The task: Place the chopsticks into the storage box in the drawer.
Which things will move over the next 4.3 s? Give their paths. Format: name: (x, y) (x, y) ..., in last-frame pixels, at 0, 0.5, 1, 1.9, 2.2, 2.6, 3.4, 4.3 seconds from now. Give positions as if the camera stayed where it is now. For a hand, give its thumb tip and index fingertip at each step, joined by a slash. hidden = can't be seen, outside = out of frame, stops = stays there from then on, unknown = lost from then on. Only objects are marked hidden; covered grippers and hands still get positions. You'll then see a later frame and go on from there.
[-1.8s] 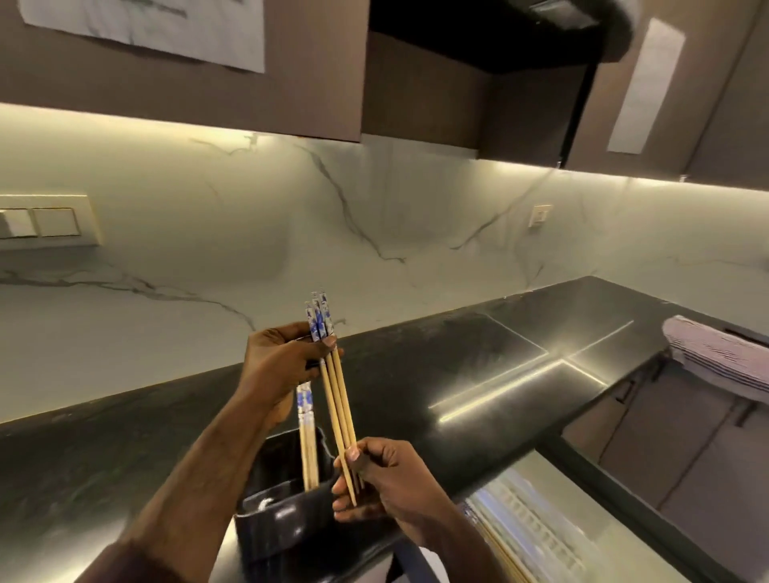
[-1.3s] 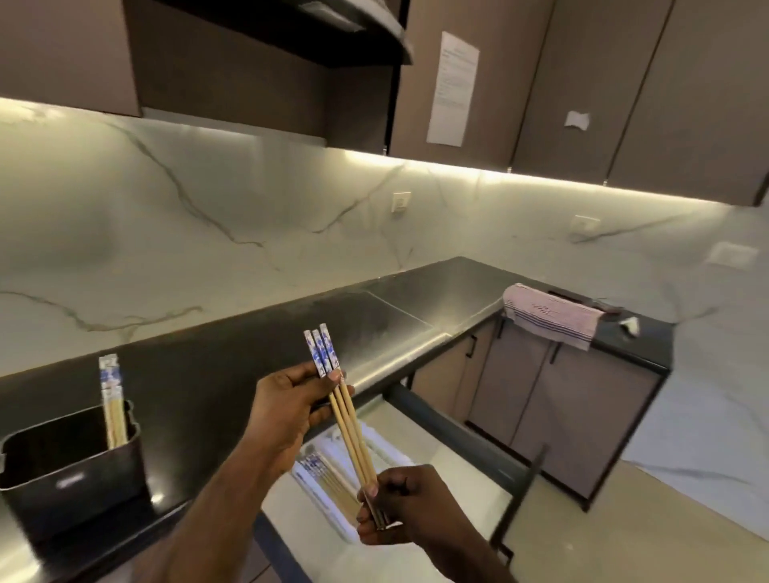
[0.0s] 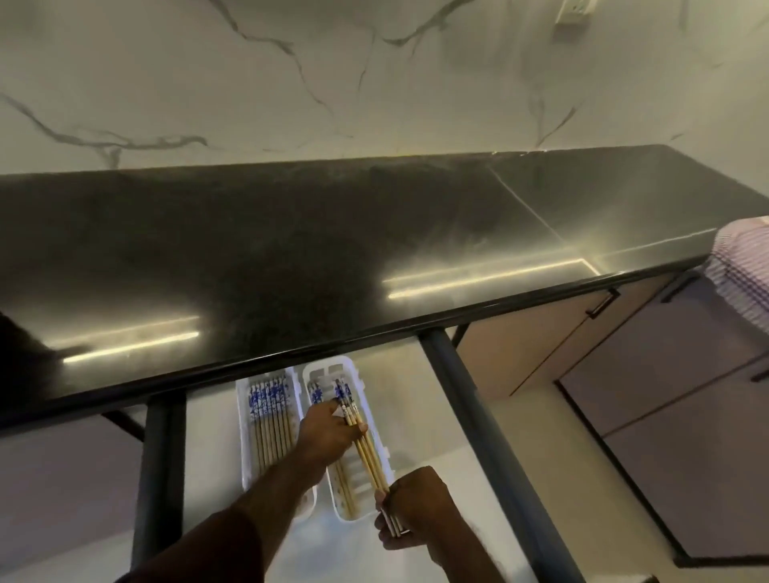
bunch of wooden chopsticks with blue-white tops: (368, 454) (354, 450) (343, 458) (344, 468) (334, 451) stops
left hand: (365, 427)/(359, 418) (353, 419)/(352, 415) (350, 432)/(345, 395) (360, 426)/(354, 394) (355, 432)/(352, 387) (300, 491)/(294, 421) outside outside
right hand: (375, 501)/(377, 517) (354, 471)/(362, 474) (351, 470)/(362, 462) (360, 474)/(366, 464) (361, 468)/(375, 460) (293, 513)/(327, 474) outside outside

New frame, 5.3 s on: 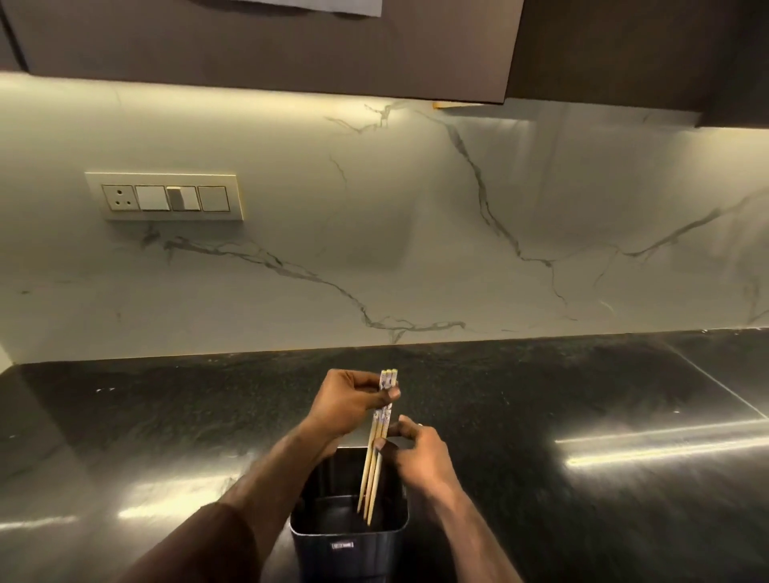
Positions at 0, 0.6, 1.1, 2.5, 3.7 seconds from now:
bunch of wooden chopsticks with blue-white tops: (377, 446) (316, 479) outside outside outside
left hand: (400, 397)/(397, 387) (343, 367)/(347, 347) outside outside outside
right hand: (375, 441)/(376, 431) (300, 572)/(299, 555) outside outside outside

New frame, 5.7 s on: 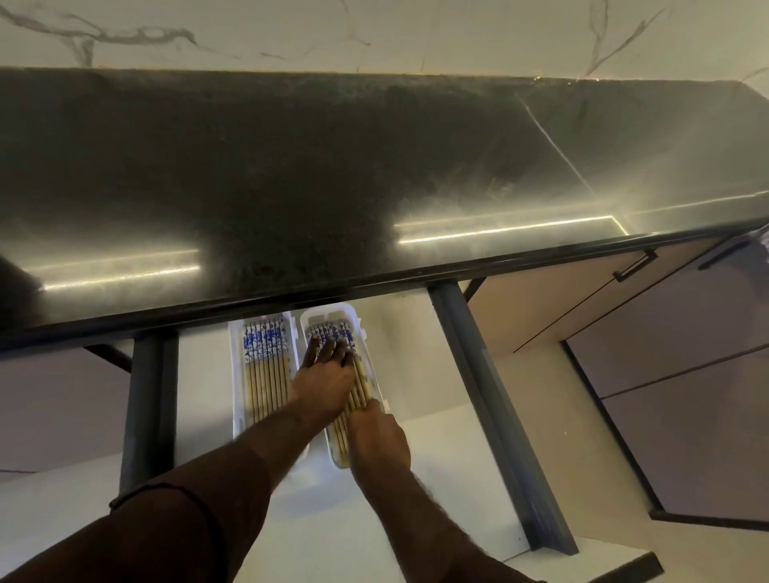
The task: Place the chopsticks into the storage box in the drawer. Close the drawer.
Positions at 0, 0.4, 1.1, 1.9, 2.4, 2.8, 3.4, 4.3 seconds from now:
kitchen drawer with black handle: (336, 451) (336, 451) (336, 451) (336, 451) (342, 454) (332, 425) (321, 371) (308, 337)
left hand: (350, 380)/(352, 342) (333, 388)/(326, 341) outside/(206, 522) outside outside outside (232, 554)/(150, 503) (216, 389)/(160, 348)
right hand: (362, 414)/(360, 416) (349, 418)/(371, 391) outside/(351, 552) outside outside outside (339, 515)/(346, 489) (320, 346)/(317, 334)

